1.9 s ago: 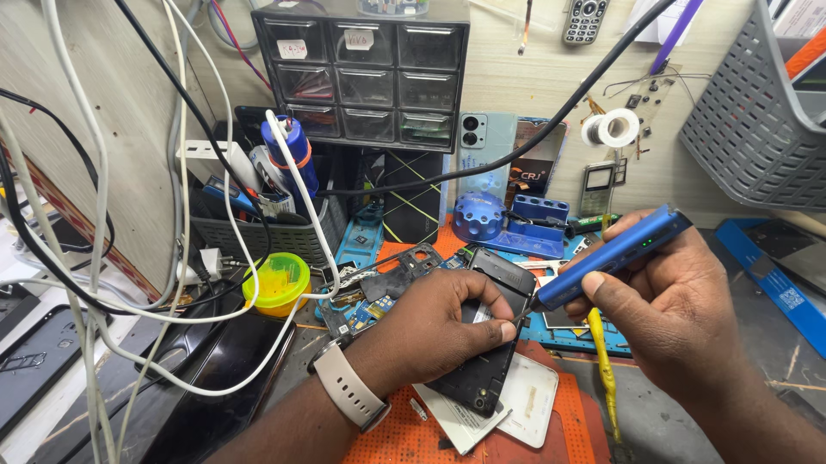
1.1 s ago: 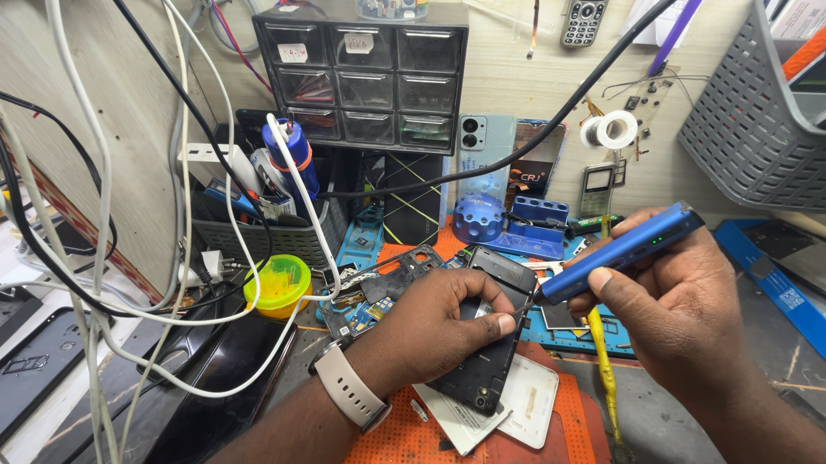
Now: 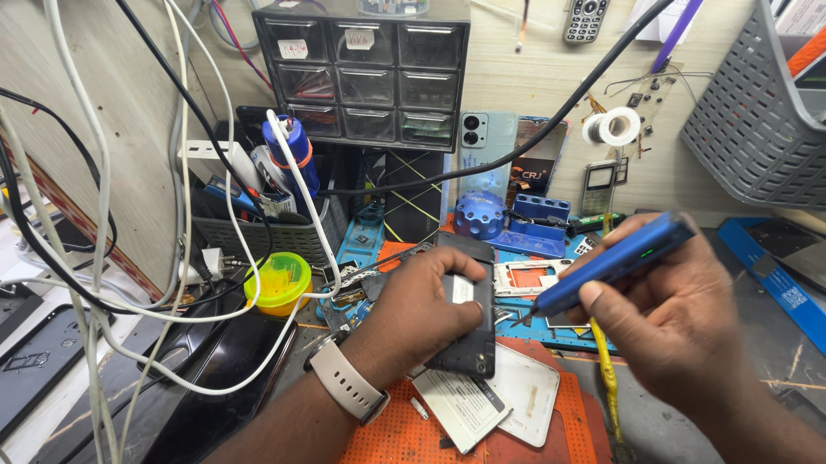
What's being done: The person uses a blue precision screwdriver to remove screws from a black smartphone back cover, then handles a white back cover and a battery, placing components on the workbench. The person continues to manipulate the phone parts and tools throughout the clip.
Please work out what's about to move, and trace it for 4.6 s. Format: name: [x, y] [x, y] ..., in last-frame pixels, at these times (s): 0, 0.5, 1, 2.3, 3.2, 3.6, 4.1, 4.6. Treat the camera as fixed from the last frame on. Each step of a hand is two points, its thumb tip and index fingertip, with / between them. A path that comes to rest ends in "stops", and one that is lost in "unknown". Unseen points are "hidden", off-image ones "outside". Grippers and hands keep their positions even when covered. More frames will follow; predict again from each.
blue electric screwdriver: [609, 264] [581, 276] [572, 280] [577, 275] [604, 261] [549, 297] [619, 248] [614, 251]
black smartphone: [462, 305] [460, 305] [460, 304] [463, 298] [436, 275] [436, 276] [472, 316] [478, 320]
left hand: [475, 316]/[481, 280] [469, 316]/[476, 278] [472, 311]/[471, 273] [471, 305]/[472, 266] [443, 275]/[440, 247] [445, 276]/[441, 241] [491, 323]/[497, 303] [509, 318]/[501, 316]
right hand: [594, 293]/[613, 242] [564, 305]/[582, 252] [552, 314]/[568, 265] [553, 304]/[572, 254] [587, 290]/[599, 248] [543, 323]/[544, 281] [605, 270]/[618, 233] [602, 271]/[618, 235]

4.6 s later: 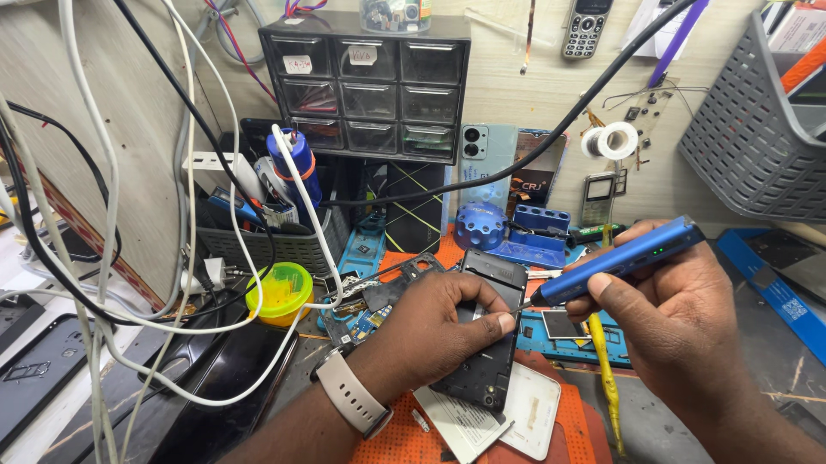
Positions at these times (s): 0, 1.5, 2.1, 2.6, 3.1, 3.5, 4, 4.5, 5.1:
blue electric screwdriver: [614, 263] [596, 280] [590, 282] [588, 283] [588, 283] [588, 284] [587, 284] [604, 280] [538, 323]
black smartphone: [480, 330] [475, 323] [474, 322] [474, 323] [474, 322] [476, 321] [475, 322] [451, 299] [439, 290]
white phone battery: [462, 420] [462, 420] [462, 420] [462, 420] [462, 420] [462, 420] [462, 420] [462, 420] [440, 417]
left hand: [510, 328]/[503, 326] [492, 337]/[495, 304] [489, 333]/[491, 302] [487, 335]/[490, 302] [489, 335]/[491, 301] [485, 335]/[491, 302] [484, 336]/[491, 303] [460, 303]/[461, 275] [450, 287]/[447, 260]
right hand: [603, 283]/[618, 247] [576, 307]/[596, 261] [571, 310]/[592, 265] [565, 308]/[587, 260] [568, 313]/[590, 265] [568, 314]/[588, 268] [570, 315]/[590, 271] [582, 309]/[605, 262] [532, 348]/[529, 298]

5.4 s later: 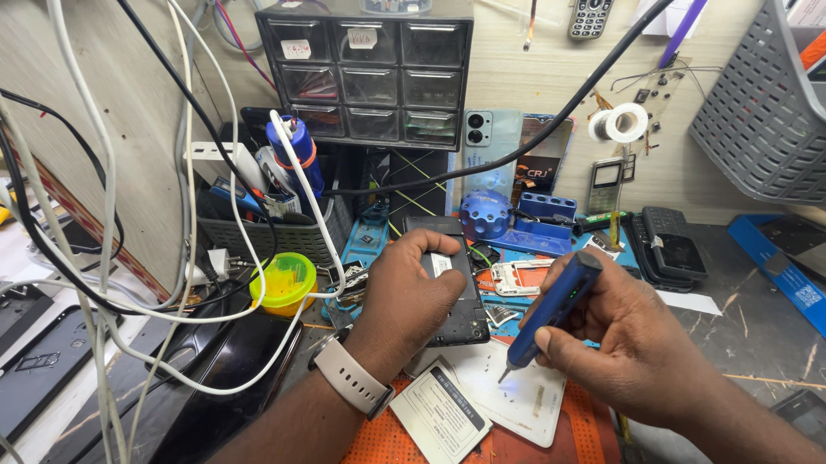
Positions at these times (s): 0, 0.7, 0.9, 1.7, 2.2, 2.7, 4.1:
blue electric screwdriver: [552, 312] [624, 253] [622, 254] [627, 251] [627, 250] [640, 244] [590, 277]
black smartphone: [444, 281] [485, 323] [488, 325] [489, 325] [490, 325] [488, 310] [489, 299]
left hand: [455, 279]/[455, 252] [510, 330]/[511, 312] [517, 331]/[519, 316] [517, 320]/[511, 313] [514, 312]/[514, 312] [494, 325]/[510, 284] [484, 330]/[492, 261]
right hand: [545, 341]/[548, 294] [613, 268]/[628, 233] [612, 270]/[626, 235] [613, 272]/[628, 236] [611, 272]/[626, 236] [626, 271]/[643, 226] [569, 308]/[587, 262]

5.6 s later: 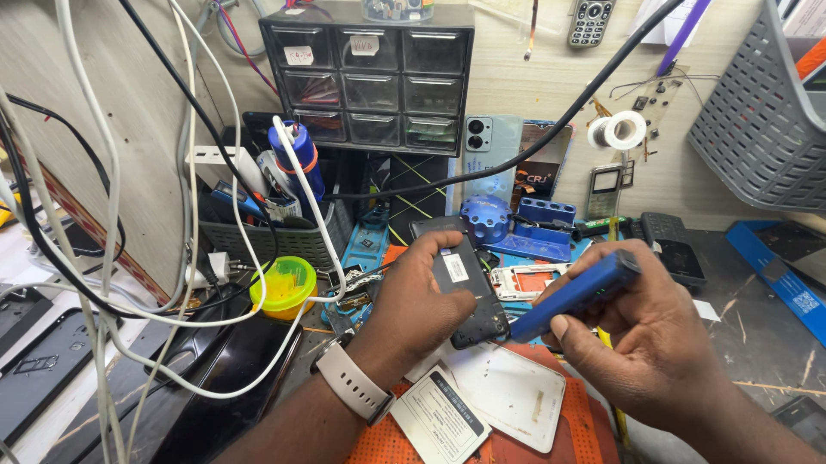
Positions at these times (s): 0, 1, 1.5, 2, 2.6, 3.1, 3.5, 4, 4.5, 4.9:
blue electric screwdriver: [574, 298] [619, 257] [622, 256] [625, 252] [584, 286] [582, 288] [582, 288] [581, 288] [582, 292] [549, 314]
black smartphone: [460, 282] [491, 313] [488, 310] [485, 306] [475, 297] [474, 296] [474, 296] [474, 296] [475, 297] [444, 280]
left hand: [465, 303]/[455, 243] [506, 329]/[507, 321] [513, 324]/[503, 324] [503, 330]/[506, 300] [479, 326]/[486, 274] [477, 323]/[483, 273] [478, 323]/[482, 272] [480, 322]/[483, 273] [479, 322]/[484, 273] [458, 292]/[453, 251]
right hand: [558, 326]/[572, 271] [613, 275]/[633, 235] [617, 272]/[633, 233] [615, 270]/[639, 230] [573, 318]/[596, 262] [565, 318]/[589, 261] [568, 319]/[591, 262] [566, 319]/[590, 262] [569, 324]/[591, 269] [541, 345]/[550, 285]

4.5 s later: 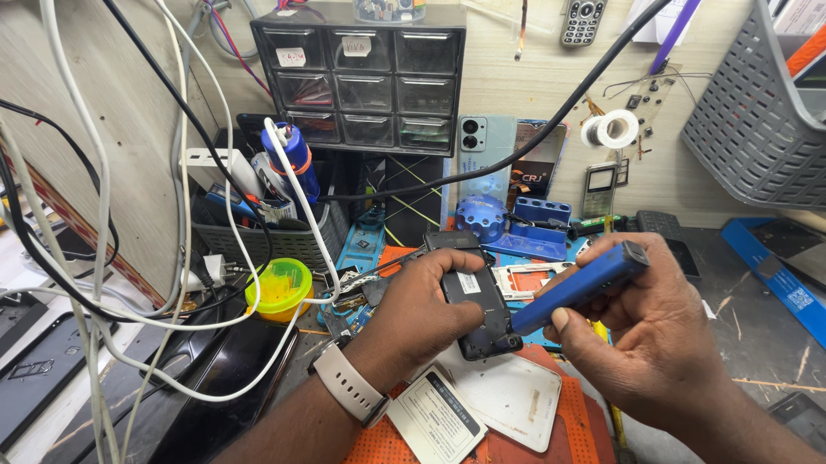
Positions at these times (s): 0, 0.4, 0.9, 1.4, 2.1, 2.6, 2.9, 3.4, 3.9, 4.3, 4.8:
blue electric screwdriver: [578, 289] [545, 312] [587, 278] [615, 253] [615, 255] [625, 253] [590, 283] [574, 293] stops
black smartphone: [471, 295] [441, 279] [459, 291] [486, 310] [483, 310] [478, 302] [474, 292] stops
left hand: [475, 320]/[481, 271] [454, 291]/[449, 249] [473, 308]/[481, 277] [508, 328]/[509, 313] [509, 324]/[504, 318] [483, 320]/[495, 298] [474, 319]/[485, 276] stops
right hand: [565, 321]/[587, 266] [538, 342]/[546, 282] [573, 303]/[598, 253] [607, 273]/[634, 232] [604, 279]/[633, 235] [612, 276]/[646, 231] [575, 313]/[599, 258] [558, 324]/[581, 266] stops

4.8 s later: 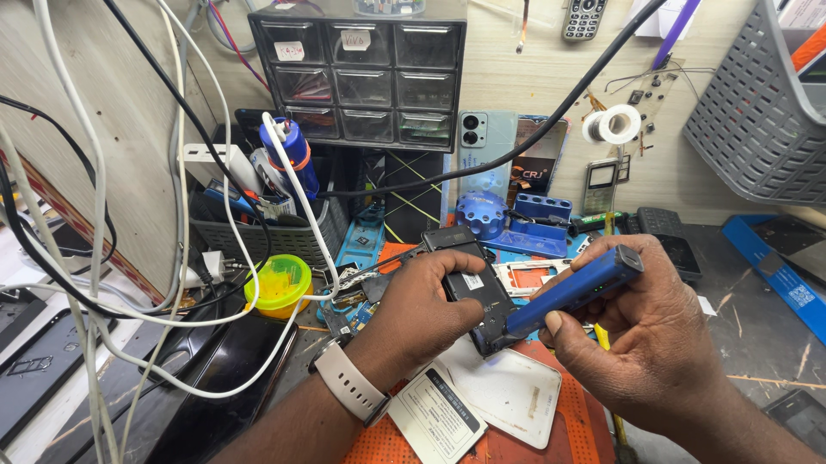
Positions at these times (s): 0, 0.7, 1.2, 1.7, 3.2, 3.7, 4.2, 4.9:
blue electric screwdriver: [573, 293] [584, 303] [553, 321] [609, 257] [596, 267] [589, 268] stops
black smartphone: [472, 291] [468, 289] [460, 288] [496, 327] [468, 286] stops
left hand: [473, 315]/[481, 273] [470, 304]/[475, 269] [464, 300]/[466, 268] [507, 346]/[513, 322] [461, 302]/[472, 264] stops
right hand: [559, 324]/[582, 266] [567, 332]/[582, 270] [550, 350]/[550, 292] [598, 277]/[627, 232] [577, 295]/[613, 230] [570, 296]/[602, 233] [563, 295]/[597, 227] [566, 300]/[599, 236]

